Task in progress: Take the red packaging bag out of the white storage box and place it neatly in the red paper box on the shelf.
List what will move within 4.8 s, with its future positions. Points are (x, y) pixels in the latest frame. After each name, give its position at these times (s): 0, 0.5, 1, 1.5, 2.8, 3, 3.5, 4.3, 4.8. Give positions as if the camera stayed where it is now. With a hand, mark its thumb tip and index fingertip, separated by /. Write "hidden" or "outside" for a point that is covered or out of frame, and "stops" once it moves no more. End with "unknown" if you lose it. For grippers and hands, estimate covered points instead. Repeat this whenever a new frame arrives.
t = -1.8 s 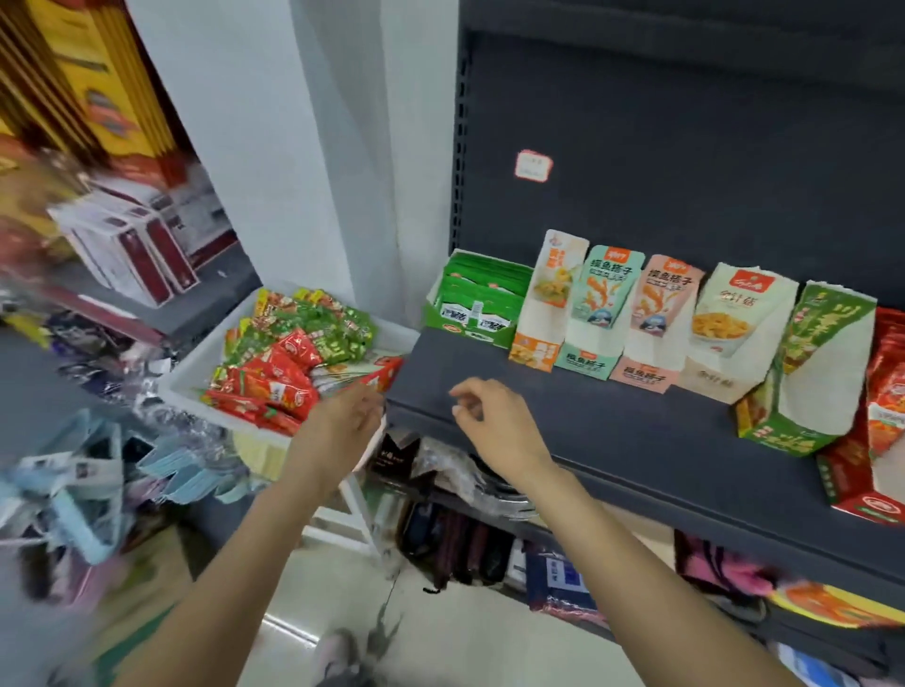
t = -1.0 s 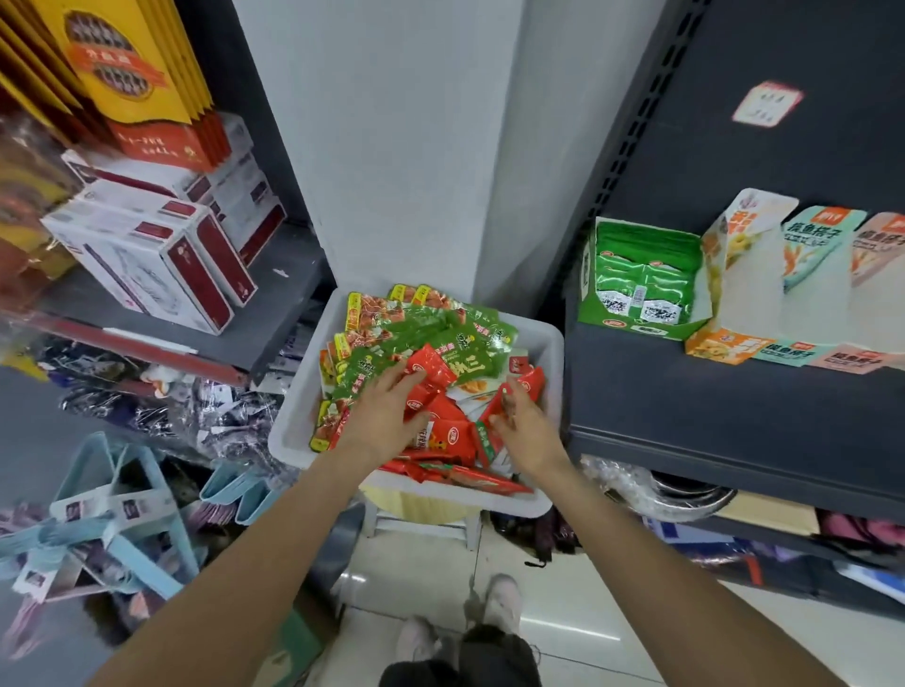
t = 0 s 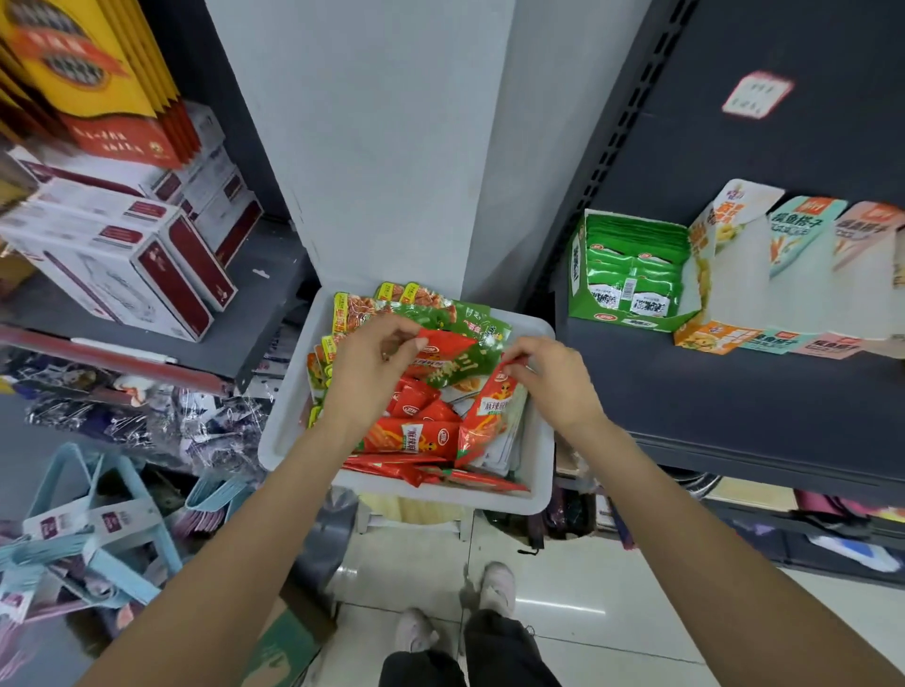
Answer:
red snack packet: (485, 412) (626, 359) outside outside outside outside outside hidden hidden
red snack packet: (436, 351) (556, 342) outside outside outside outside outside outside outside
left hand: (422, 339)/(425, 335) (554, 307)/(564, 299) outside outside outside outside outside outside outside
right hand: (507, 366)/(497, 363) (694, 335)/(699, 327) outside outside outside outside outside outside outside

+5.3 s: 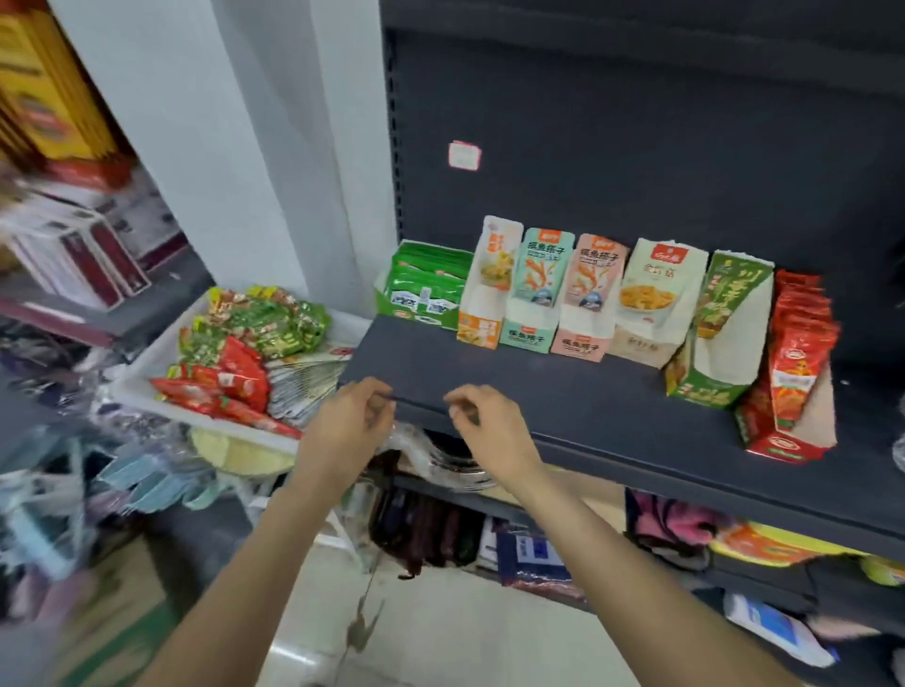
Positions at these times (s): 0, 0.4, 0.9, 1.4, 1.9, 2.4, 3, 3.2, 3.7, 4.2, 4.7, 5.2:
red snack packet: (231, 385) (231, 385) (231, 385) (218, 381) (224, 373) (215, 317) (462, 416) (577, 431) (794, 390) (875, 363) (821, 387) (814, 407)
red snack packet: (240, 358) (240, 358) (240, 358) (230, 359) (207, 360) (209, 343) (420, 411) (524, 422) (727, 343) (805, 323) (845, 333) (880, 340)
left hand: (390, 401)/(390, 391) (206, 393)/(211, 379) (204, 377)/(208, 357) (193, 378)/(201, 371) (177, 354)/(192, 344) (197, 329)/(196, 326) (445, 372)/(455, 349) (560, 369)/(560, 366) (744, 299)/(741, 299) (805, 285)/(802, 283) (818, 295)/(810, 293) (852, 305)/(848, 304)
right hand: (453, 407)/(441, 398) (285, 384)/(285, 374) (247, 375)/(260, 361) (266, 363)/(257, 363) (243, 371)/(263, 358) (237, 307)/(235, 308) (493, 382)/(493, 376) (605, 396)/(603, 387) (866, 373)/(844, 355) outside/(902, 324) (847, 355)/(826, 347) (881, 361)/(881, 326)

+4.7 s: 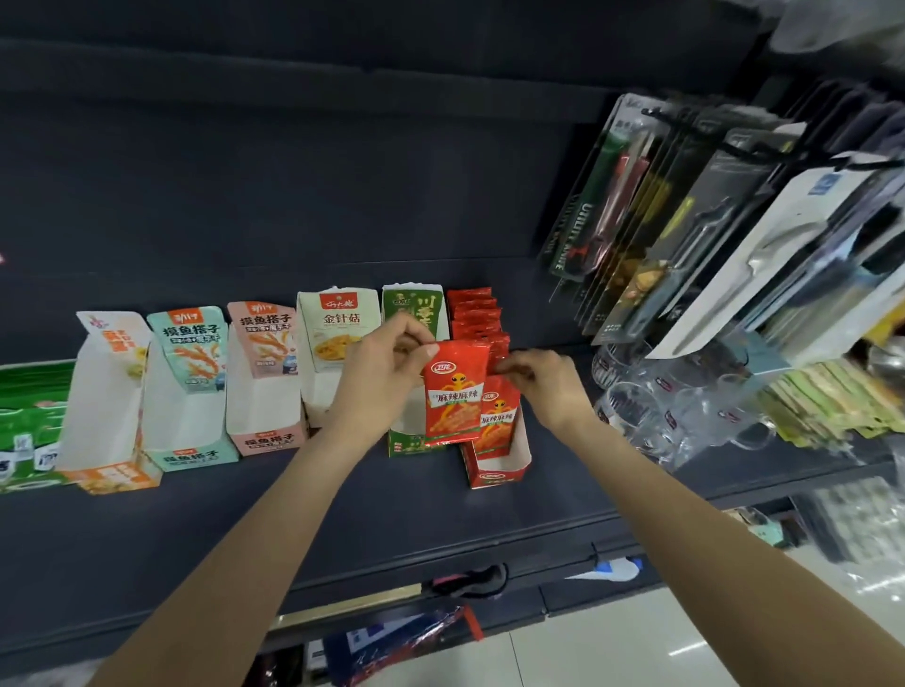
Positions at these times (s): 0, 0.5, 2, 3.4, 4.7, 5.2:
red snack packet: (495, 418) (494, 442) hidden hidden hidden hidden
red snack packet: (455, 392) (498, 381) (468, 428) (468, 428) (468, 428) hidden
red snack packet: outside outside outside outside (187, 576) (428, 446)
red snack packet: hidden hidden hidden outside (27, 528) (334, 423)
left hand: (439, 343)/(433, 342) (483, 336)/(479, 337) outside outside (23, 463)/(7, 466) (349, 369)/(347, 371)
right hand: (510, 375)/(495, 369) (533, 375)/(524, 341) outside outside (236, 516)/(222, 516) (458, 395)/(442, 394)

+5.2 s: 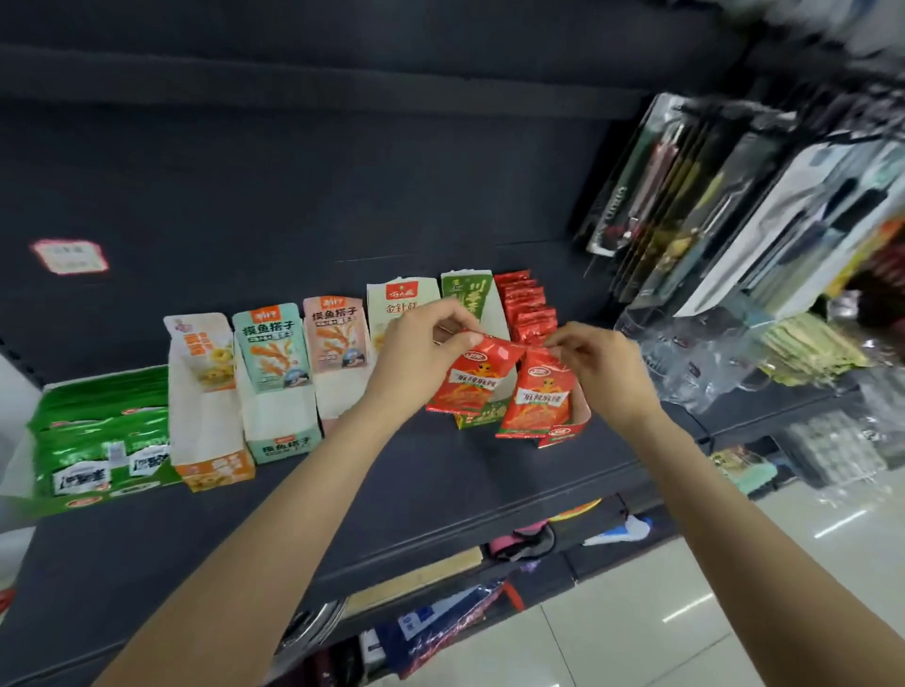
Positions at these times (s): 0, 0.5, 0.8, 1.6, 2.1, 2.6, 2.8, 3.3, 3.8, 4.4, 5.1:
red snack packet: (539, 395) (594, 355) (584, 379) (570, 386) (586, 393) (566, 385) stops
red snack packet: (474, 377) (557, 360) (562, 360) (518, 322) (563, 326) hidden hidden hidden hidden hidden hidden
left hand: (481, 330)/(482, 331) (549, 312)/(553, 310) (546, 313)/(541, 312) (487, 282)/(482, 281) (541, 297)/(543, 293) (531, 334)/(528, 319) (496, 356)/(493, 340) (123, 611)/(115, 577) outside outside outside
right hand: (559, 349)/(545, 350) (604, 316)/(586, 317) (587, 338)/(570, 340) (552, 362)/(548, 325) (583, 382)/(583, 351) (566, 358)/(559, 327) (542, 358)/(528, 341) (261, 526)/(241, 508) outside outside outside

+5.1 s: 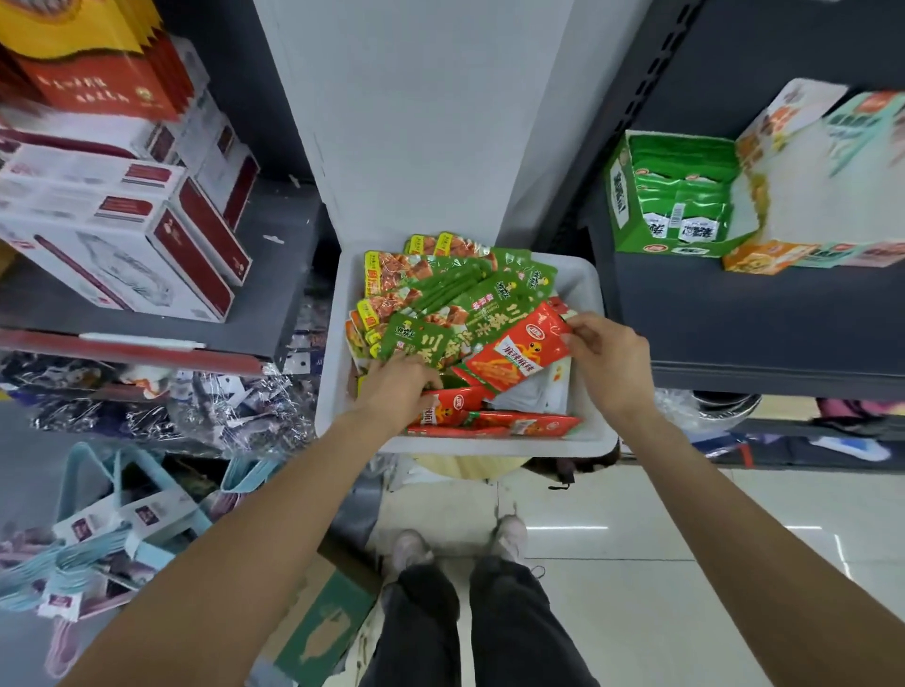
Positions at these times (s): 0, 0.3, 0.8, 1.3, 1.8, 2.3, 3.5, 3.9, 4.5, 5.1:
red snack packet: (516, 350) (521, 347) (635, 339) outside outside outside outside outside outside outside
red snack packet: (444, 407) (436, 370) (558, 335) outside outside outside outside outside outside outside
left hand: (437, 396)/(440, 381) (424, 364)/(433, 346) (543, 288)/(563, 244) outside outside outside outside outside outside outside
right hand: (569, 333)/(562, 327) (569, 320)/(561, 313) (693, 293)/(677, 299) outside outside outside outside outside outside outside

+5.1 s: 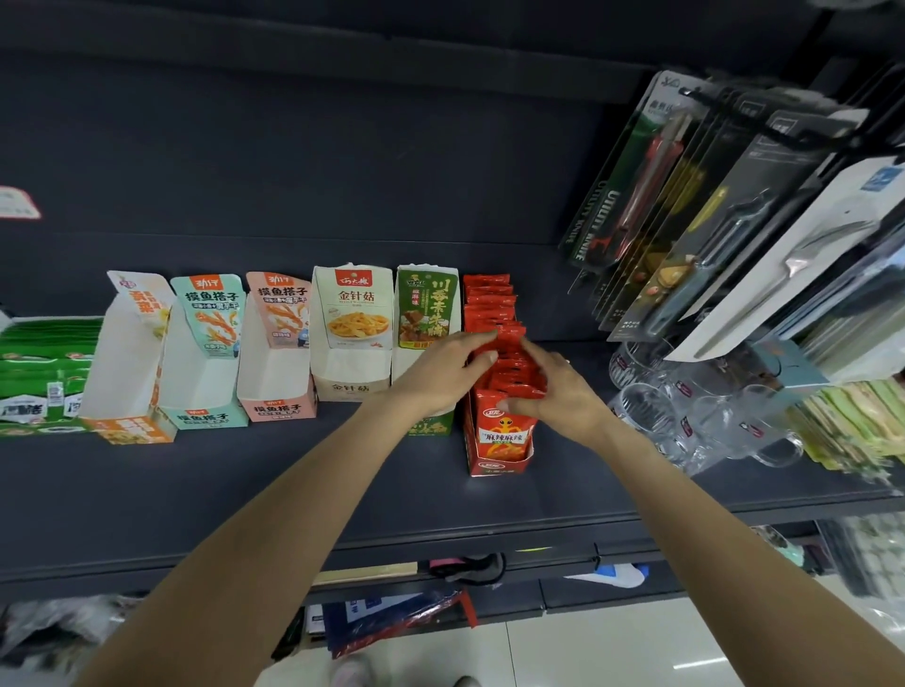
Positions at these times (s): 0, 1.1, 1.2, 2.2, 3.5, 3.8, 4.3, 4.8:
red snack packet: hidden hidden outside outside outside outside (349, 474) (511, 372)
red snack packet: hidden hidden hidden outside outside outside (257, 436) (400, 353)
left hand: (496, 351)/(498, 325) outside outside outside outside outside (248, 376)/(247, 375) (397, 301)/(394, 299)
right hand: (496, 404)/(516, 334) outside outside outside outside (14, 534)/(46, 534) (423, 416)/(413, 420) (550, 323)/(540, 326)

